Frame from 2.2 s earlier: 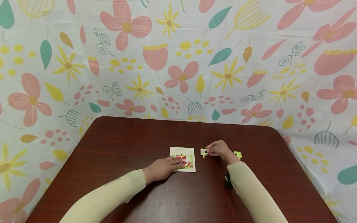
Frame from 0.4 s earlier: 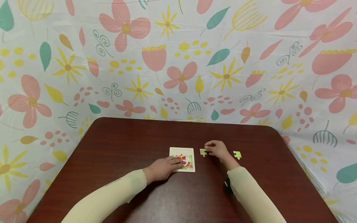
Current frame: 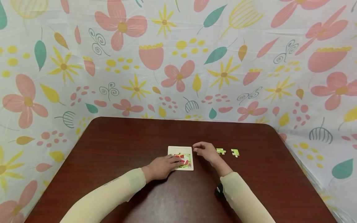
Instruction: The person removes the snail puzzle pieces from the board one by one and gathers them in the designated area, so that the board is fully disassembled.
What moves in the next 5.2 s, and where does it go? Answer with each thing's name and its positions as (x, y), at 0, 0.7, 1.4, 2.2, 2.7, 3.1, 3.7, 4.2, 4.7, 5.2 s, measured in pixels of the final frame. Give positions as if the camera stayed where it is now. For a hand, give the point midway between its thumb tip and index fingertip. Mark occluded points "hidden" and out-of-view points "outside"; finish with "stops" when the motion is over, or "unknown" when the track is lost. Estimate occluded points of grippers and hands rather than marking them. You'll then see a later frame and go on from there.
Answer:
white and green puzzle piece with red tab: (187, 158) (187, 158) (188, 157) (188, 157) (188, 157) (188, 158) (190, 157) (207, 159) (225, 163) (238, 167)
right hand: (200, 148) (193, 152) (193, 155) (194, 155) (194, 154) (194, 154) (197, 152) (214, 155) (233, 159) (247, 163)

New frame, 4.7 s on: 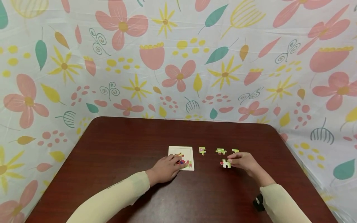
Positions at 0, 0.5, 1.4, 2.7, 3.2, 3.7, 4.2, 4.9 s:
white and green puzzle piece with red tab: (226, 164) (239, 167) stops
right hand: (234, 160) (247, 164) (246, 162) (247, 162) (226, 148) (197, 148) (188, 151) (187, 154)

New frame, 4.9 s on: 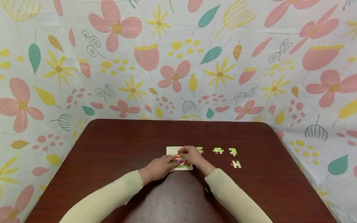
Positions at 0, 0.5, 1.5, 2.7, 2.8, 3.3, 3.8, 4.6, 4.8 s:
orange and purple puzzle piece: (180, 159) (180, 158) (180, 158) (190, 158) (193, 160) (210, 162) (218, 163) (221, 163) (221, 163)
right hand: (184, 154) (183, 154) (185, 153) (197, 154) (200, 155) (217, 157) (224, 159) (227, 159) (227, 159)

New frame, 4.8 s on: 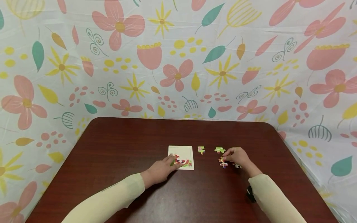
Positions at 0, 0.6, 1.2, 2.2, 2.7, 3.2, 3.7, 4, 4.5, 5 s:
right hand: (229, 158) (229, 158) (229, 159) (196, 151) (185, 151) (182, 153) (180, 152) (179, 153) stops

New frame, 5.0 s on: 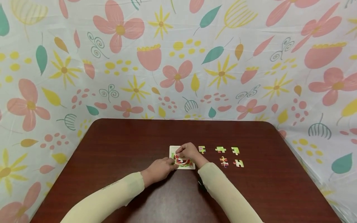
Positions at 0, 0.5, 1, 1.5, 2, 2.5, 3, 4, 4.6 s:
green and red puzzle piece: (176, 156) (176, 156) (176, 156) (176, 156) (176, 155) (181, 154) (195, 155) (211, 155) (207, 161)
right hand: (182, 155) (182, 154) (182, 154) (183, 153) (182, 153) (188, 151) (202, 153) (218, 153) (214, 158)

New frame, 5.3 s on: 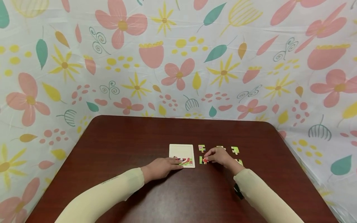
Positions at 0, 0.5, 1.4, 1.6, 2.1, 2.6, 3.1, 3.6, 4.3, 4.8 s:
right hand: (211, 159) (211, 159) (201, 154) (197, 154) (194, 156) (192, 156) (193, 157) (193, 157) (194, 155) (198, 158)

